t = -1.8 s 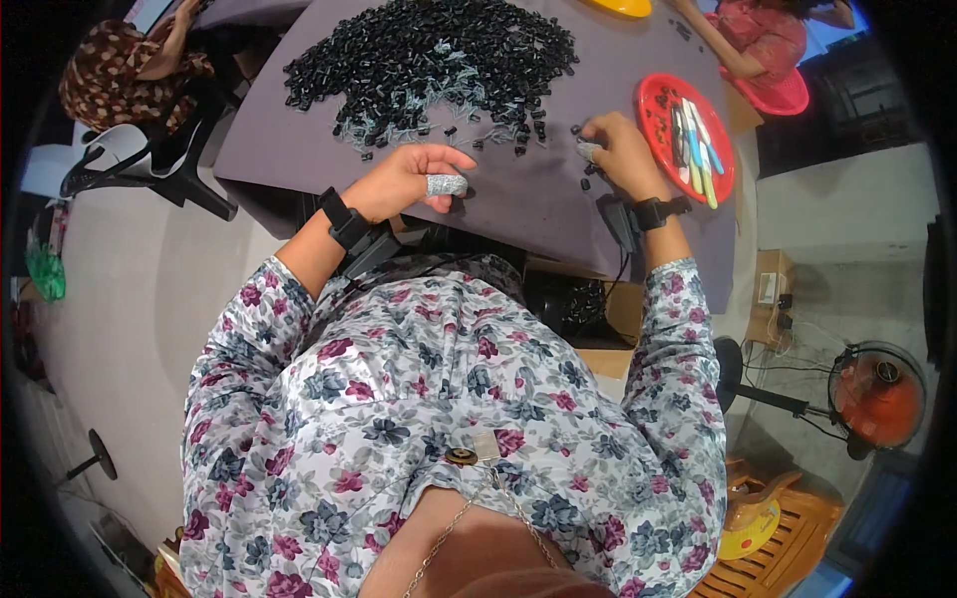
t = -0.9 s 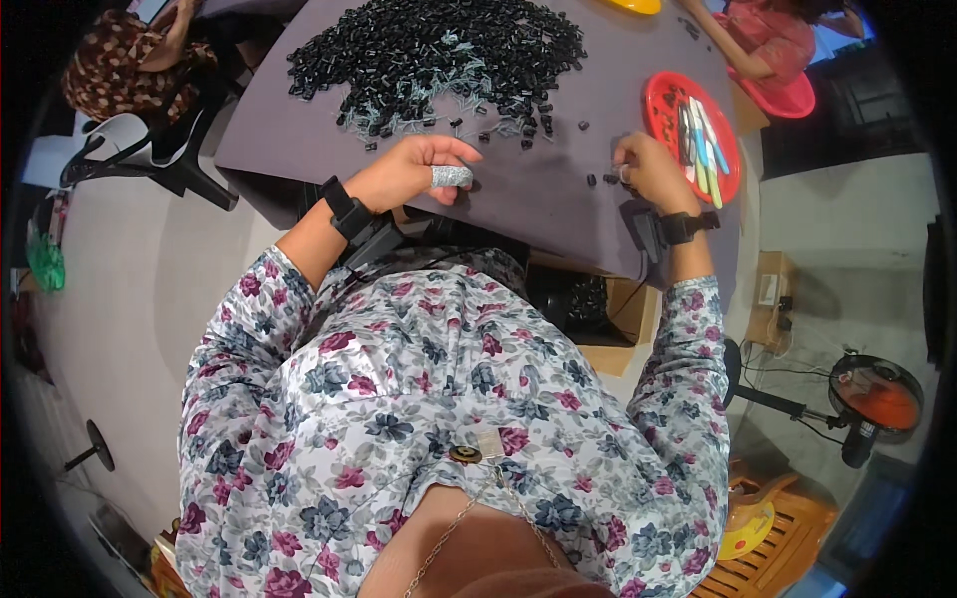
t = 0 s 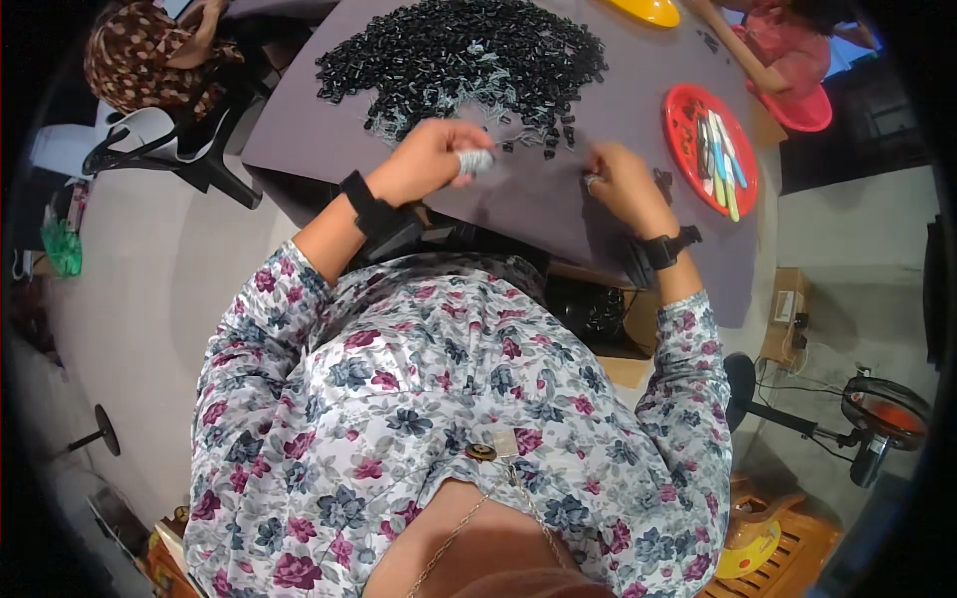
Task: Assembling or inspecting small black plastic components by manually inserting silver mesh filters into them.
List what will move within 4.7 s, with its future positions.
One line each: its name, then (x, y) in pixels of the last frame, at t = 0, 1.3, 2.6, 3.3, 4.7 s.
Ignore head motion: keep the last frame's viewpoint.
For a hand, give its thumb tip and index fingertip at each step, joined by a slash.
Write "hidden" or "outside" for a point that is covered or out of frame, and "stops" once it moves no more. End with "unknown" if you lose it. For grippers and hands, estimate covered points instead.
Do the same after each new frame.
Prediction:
small black plastic component: hidden hidden (509, 154) (514, 156) (556, 170)
left hand: (477, 158)/(489, 151) (469, 118)/(482, 117) (495, 155)/(502, 154) (503, 153)/(511, 147) (506, 156)/(514, 150)
right hand: (596, 180)/(596, 165) (506, 139)/(487, 121) (518, 171)/(510, 161) (520, 172)/(520, 161) (563, 183)/(562, 179)

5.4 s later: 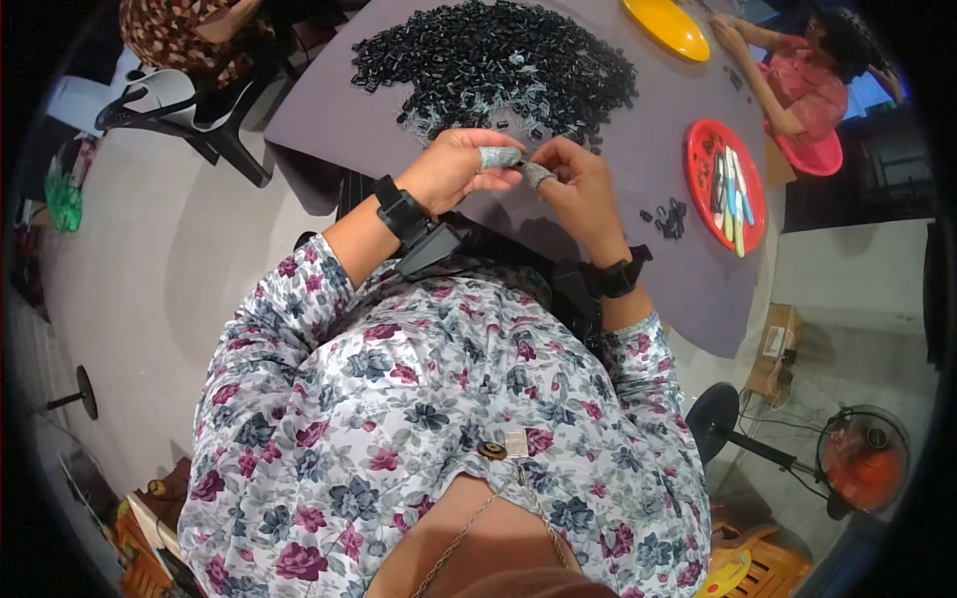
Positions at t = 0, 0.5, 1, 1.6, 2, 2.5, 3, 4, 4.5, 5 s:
small black plastic component: (523, 163) (524, 168) (525, 175) (518, 186) (571, 172) hidden hidden hidden hidden hidden
small silver metal insert: hidden hidden hidden hidden (522, 191) (523, 185) (516, 166) (533, 157) (533, 165) hidden
left hand: (504, 151)/(518, 149) (508, 155)/(514, 155) (508, 163)/(517, 163) (504, 172)/(512, 172) (506, 179)/(514, 180) (508, 172)/(513, 174) (500, 155)/(508, 157) (522, 151)/(526, 149) (521, 162)/(531, 154) (521, 179)/(538, 156)
right hand: (534, 175)/(533, 167) (540, 180)/(537, 169) (532, 187)/(538, 177) (532, 194)/(524, 187) (587, 185)/(578, 178) (660, 210)/(663, 199) (549, 168)/(544, 158) (551, 158)/(546, 156) (542, 175)/(538, 160) (538, 199)/(531, 176)

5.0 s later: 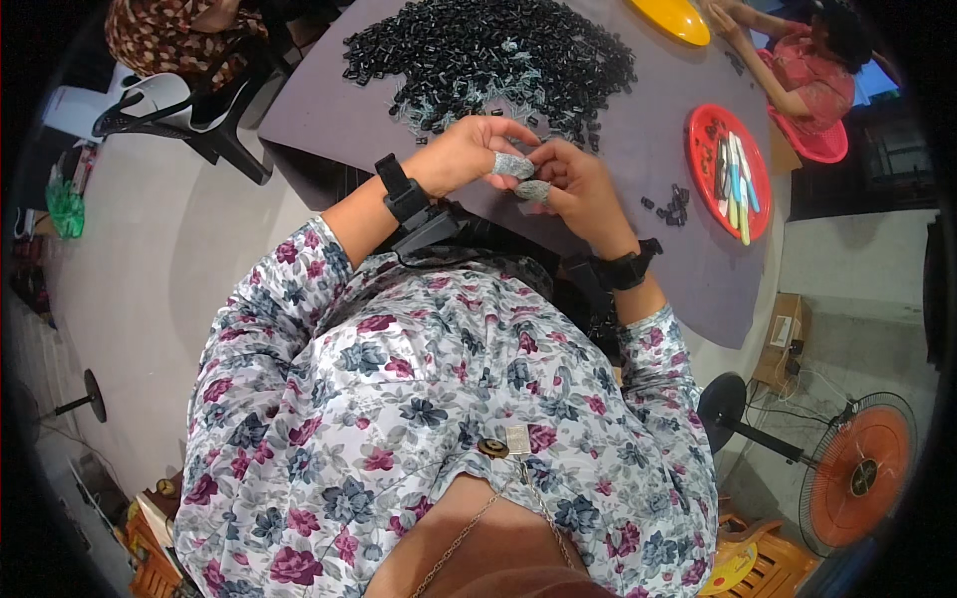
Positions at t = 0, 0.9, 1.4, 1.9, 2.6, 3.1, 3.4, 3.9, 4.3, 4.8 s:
small black plastic component: (535, 172) (562, 194) hidden hidden hidden hidden hidden hidden hidden hidden
small black plastic component: hidden hidden hidden (572, 147) (549, 154) (548, 156) (542, 155) stops
left hand: (518, 167)/(536, 143) (534, 184)/(552, 162) (530, 151)/(556, 147) (548, 143)/(564, 136) (535, 152)/(549, 152) (525, 150)/(542, 148) (517, 151)/(534, 148) (530, 152)/(541, 150) (514, 128)/(526, 131) (530, 148)/(536, 153)
right hand: (536, 188)/(529, 164) (556, 210)/(570, 200) (609, 158)/(607, 142) (582, 164)/(577, 149) (554, 166)/(548, 144) (555, 172)/(543, 140) (555, 173)/(544, 142) (550, 163)/(546, 142) (553, 157)/(552, 136) (548, 155)/(546, 139)

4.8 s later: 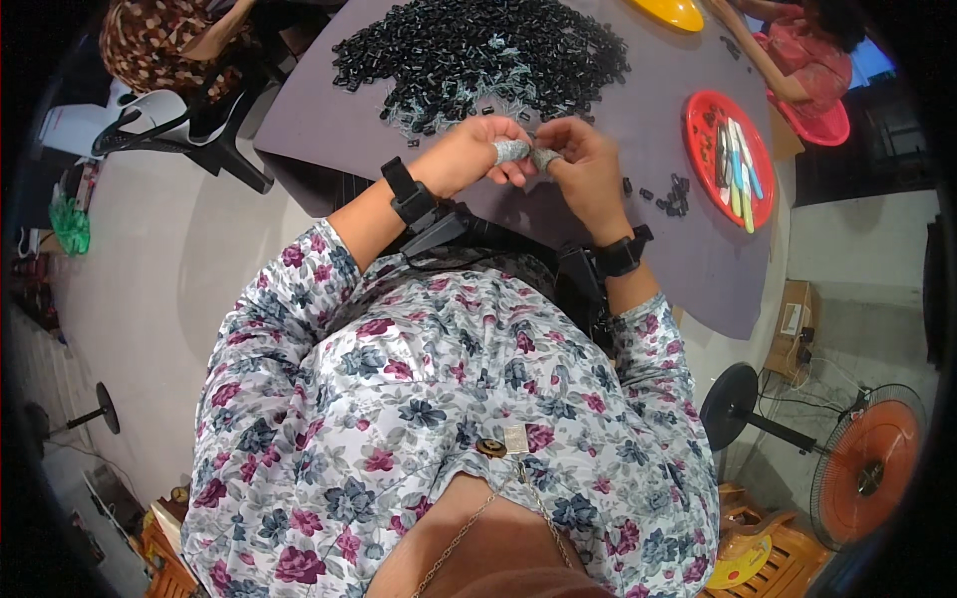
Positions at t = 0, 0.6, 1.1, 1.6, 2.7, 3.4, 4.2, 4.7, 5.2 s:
left hand: (523, 145)/(529, 150) (512, 161)/(528, 161) (512, 164)/(524, 168) (516, 148)/(521, 154) stops
right hand: (541, 150)/(538, 135) (538, 160)/(536, 146) (538, 169)/(534, 165) (603, 123)/(597, 109) (553, 158)/(538, 143) (546, 162)/(533, 150) (543, 156)/(535, 146) stops

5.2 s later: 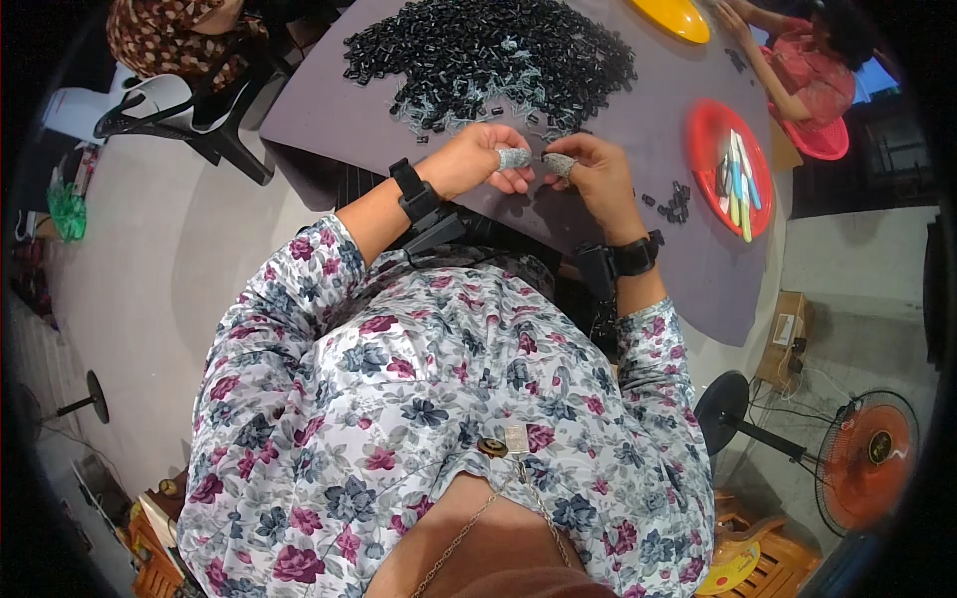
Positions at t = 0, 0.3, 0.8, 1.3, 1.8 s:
small black plastic component: (543, 157) (539, 159) (534, 163) (534, 166) (542, 177)
left hand: (523, 153)/(527, 157) (521, 154)/(527, 158) (518, 155)/(532, 157) (515, 164)/(534, 150) (519, 173)/(536, 156)
right hand: (555, 159)/(547, 150) (552, 157)/(543, 149) (542, 168)/(532, 148) (534, 181)/(530, 160) (538, 192)/(533, 165)

